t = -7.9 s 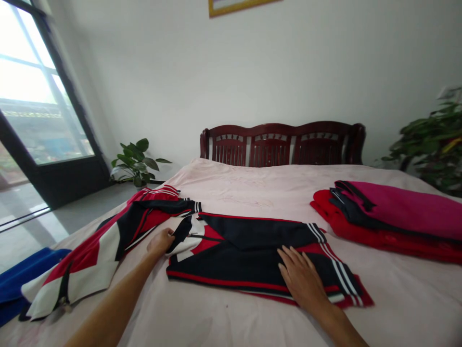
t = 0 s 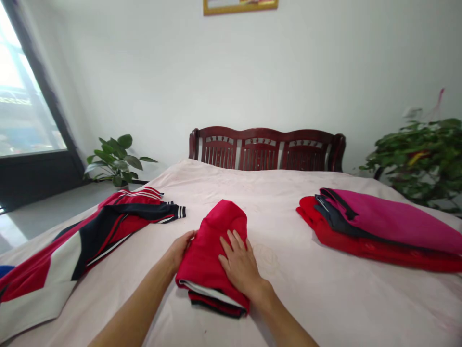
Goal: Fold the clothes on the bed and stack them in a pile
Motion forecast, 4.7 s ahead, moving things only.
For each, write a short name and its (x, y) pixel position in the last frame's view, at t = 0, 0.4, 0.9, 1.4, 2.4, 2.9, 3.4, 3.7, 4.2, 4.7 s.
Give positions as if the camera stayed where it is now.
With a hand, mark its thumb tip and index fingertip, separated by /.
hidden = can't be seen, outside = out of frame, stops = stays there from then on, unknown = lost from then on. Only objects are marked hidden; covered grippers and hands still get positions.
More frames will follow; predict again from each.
red and navy track jacket: (215, 255) (213, 255) (214, 255) (216, 259) hidden hidden (402, 211) stops
red, white and navy zip jacket with badge: (90, 241) (90, 241) (90, 241) (90, 241) (90, 241) (90, 241) (90, 241) (72, 251) (139, 250) (221, 247)
left hand: (205, 232)/(202, 236) (219, 276)/(223, 253) (213, 287)/(224, 260) (207, 279)/(216, 258) unknown
right hand: (220, 254)/(220, 236) (221, 228)/(218, 216) (228, 217)/(229, 215) (229, 248)/(224, 246) unknown

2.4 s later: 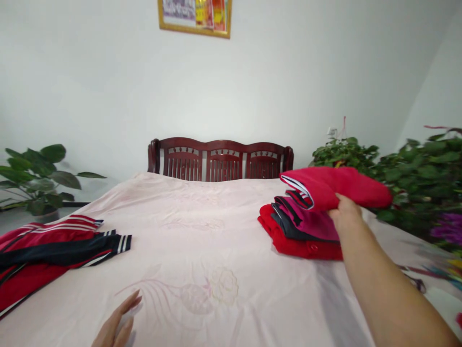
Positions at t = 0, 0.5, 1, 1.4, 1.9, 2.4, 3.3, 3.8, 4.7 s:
red, white and navy zip jacket with badge: (36, 255) (36, 255) (36, 255) outside outside (140, 302) (159, 294) (157, 295) (214, 292)

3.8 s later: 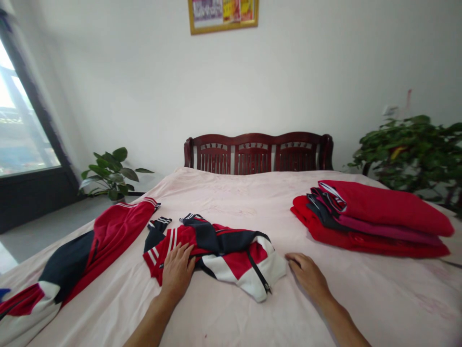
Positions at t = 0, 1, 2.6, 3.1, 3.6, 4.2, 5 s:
red, white and navy zip jacket with badge: (215, 253) (258, 257) (235, 228) (237, 228) (230, 240) (231, 242) (222, 235)
left hand: (192, 256)/(194, 244) (189, 253)/(190, 245) (203, 195)/(195, 184) (191, 230)/(186, 230) (168, 239)/(166, 239) (165, 245)/(164, 243) (167, 247)/(165, 244)
right hand: (291, 260)/(284, 257) (329, 243)/(327, 246) (299, 227)/(298, 228) (277, 249)/(266, 235) (292, 268)/(276, 261) (219, 298)/(215, 301) (270, 232)/(268, 229)

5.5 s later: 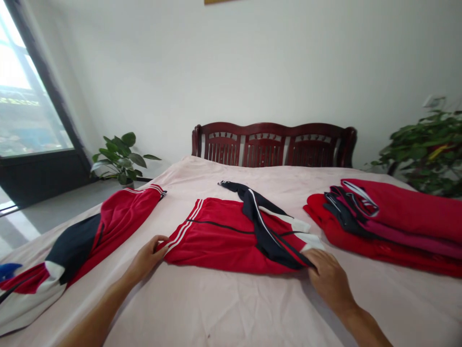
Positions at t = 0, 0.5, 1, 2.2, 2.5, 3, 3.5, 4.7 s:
red, white and navy zip jacket with badge: (235, 238) (236, 246) (232, 258) (239, 243) (241, 241) (238, 242) (233, 239) (239, 240)
left hand: (170, 245)/(169, 241) (163, 261)/(165, 246) (151, 280)/(162, 266) (197, 245)/(201, 235) (190, 233)/(193, 232) (217, 239)/(223, 235) (264, 247)/(257, 231) (172, 232)/(171, 229)
right hand: (314, 265)/(300, 256) (296, 270)/(295, 257) (290, 287)/(282, 270) (301, 234)/(296, 229) (301, 235)/(295, 228) (282, 232)/(273, 225) (258, 277)/(248, 272) (321, 270)/(305, 246)

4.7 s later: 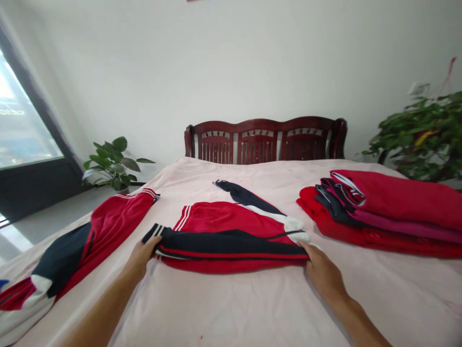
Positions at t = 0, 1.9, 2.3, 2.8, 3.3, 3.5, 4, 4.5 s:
red, white and navy zip jacket with badge: (231, 239) (238, 269) (237, 268) (234, 259) (234, 258) (235, 257) (238, 256) (242, 268)
left hand: (163, 235)/(163, 233) (162, 256)/(158, 249) (203, 255)/(203, 240) (214, 230)/(215, 224) (214, 236)/(211, 221) (209, 227)/(209, 221) (196, 221)/(198, 219) (198, 244)/(209, 240)
right hand: (313, 262)/(297, 240) (323, 252)/(320, 238) (274, 247)/(272, 234) (266, 211)/(270, 209) (276, 206)/(278, 209) (275, 205)/(280, 208) (273, 205)/(273, 204) (280, 221)/(280, 229)

